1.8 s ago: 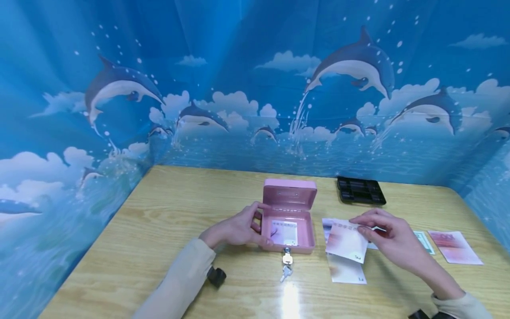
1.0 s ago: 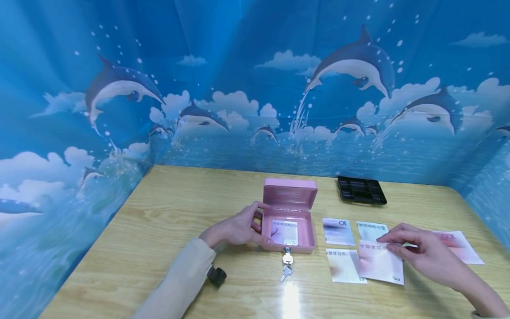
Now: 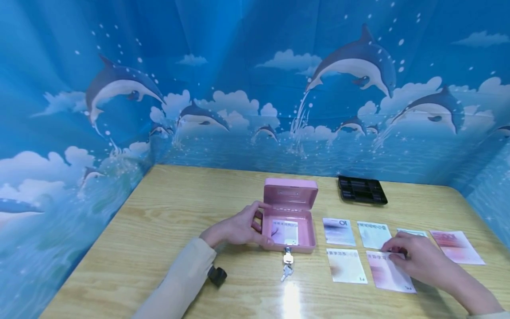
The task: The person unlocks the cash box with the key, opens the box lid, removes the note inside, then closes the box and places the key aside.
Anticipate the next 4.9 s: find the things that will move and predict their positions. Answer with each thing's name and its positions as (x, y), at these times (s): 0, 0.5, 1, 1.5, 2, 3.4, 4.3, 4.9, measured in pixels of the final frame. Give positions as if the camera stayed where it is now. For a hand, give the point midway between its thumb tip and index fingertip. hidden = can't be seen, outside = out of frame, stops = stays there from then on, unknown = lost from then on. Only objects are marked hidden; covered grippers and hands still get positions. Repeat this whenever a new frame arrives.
right hand: (385, 256) (385, 255) (367, 240) (337, 233) (309, 229) (291, 231) (291, 228) (288, 234)

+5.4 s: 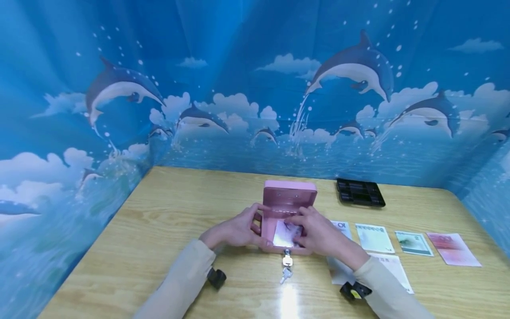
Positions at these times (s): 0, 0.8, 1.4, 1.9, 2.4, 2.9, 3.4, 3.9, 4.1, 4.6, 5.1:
purple folded banknote: (287, 234) (289, 238) (298, 231) (314, 231) (334, 238) (360, 247) (391, 255) (427, 270) (430, 273) (429, 274) (424, 276)
right hand: (288, 232) (292, 234) (301, 220) (313, 214) (331, 218) (354, 225) (384, 234) (411, 252) (411, 255) (411, 256) (411, 248)

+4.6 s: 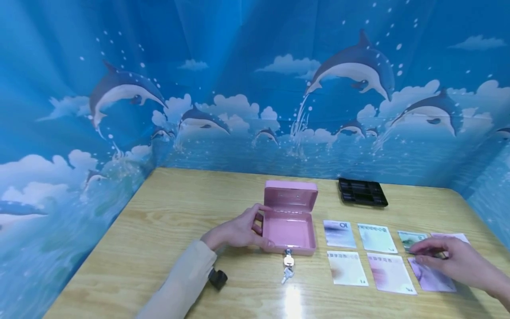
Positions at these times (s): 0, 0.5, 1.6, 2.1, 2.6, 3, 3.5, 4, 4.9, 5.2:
black coin tray: (363, 192) (363, 192) (363, 192) (363, 192) (362, 194) (364, 196) (365, 199) (365, 213) (340, 235) (326, 235)
right hand: (414, 256) (414, 249) (374, 204) (364, 191) (360, 196) (362, 198) (366, 203) (365, 218) (338, 241) (326, 241)

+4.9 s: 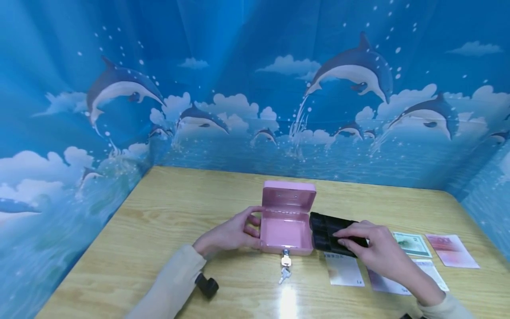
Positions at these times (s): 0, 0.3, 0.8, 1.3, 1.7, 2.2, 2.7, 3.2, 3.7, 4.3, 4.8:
black coin tray: (338, 236) (325, 236) (309, 232) (296, 231) (286, 228) stops
left hand: (264, 226) (264, 227) (262, 228) (265, 226) (265, 225) (264, 225) (258, 201) (266, 184) (266, 185) (266, 198) (266, 207)
right hand: (336, 241) (324, 241) (308, 237) (294, 236) (286, 234) (284, 234) (297, 217) (313, 189) (312, 188) (311, 200) (310, 209)

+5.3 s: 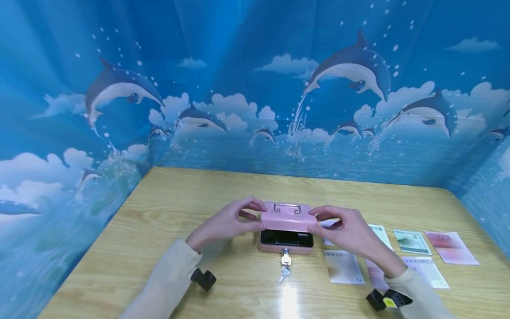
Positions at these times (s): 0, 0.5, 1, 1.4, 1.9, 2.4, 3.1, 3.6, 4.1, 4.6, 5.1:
silver keys on a ring: (285, 265) (285, 265) (285, 265) (285, 265) (285, 265) (285, 265) (285, 253) (288, 252) (285, 253) (282, 250) (282, 250)
left hand: (265, 219) (264, 232) (265, 234) (267, 223) (270, 223) (271, 219) stops
right hand: (309, 221) (307, 234) (308, 238) (310, 233) (295, 256) (294, 250) (287, 259) stops

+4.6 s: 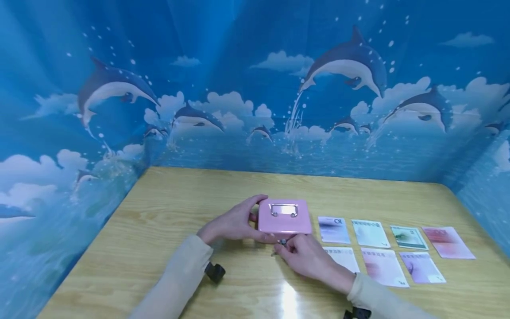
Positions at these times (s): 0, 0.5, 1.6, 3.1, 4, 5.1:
silver keys on a ring: (280, 248) (280, 248) (281, 255) (281, 252) (279, 249) (282, 270)
right hand: (282, 256) (283, 258) (284, 260) (283, 260) (281, 256) (282, 276)

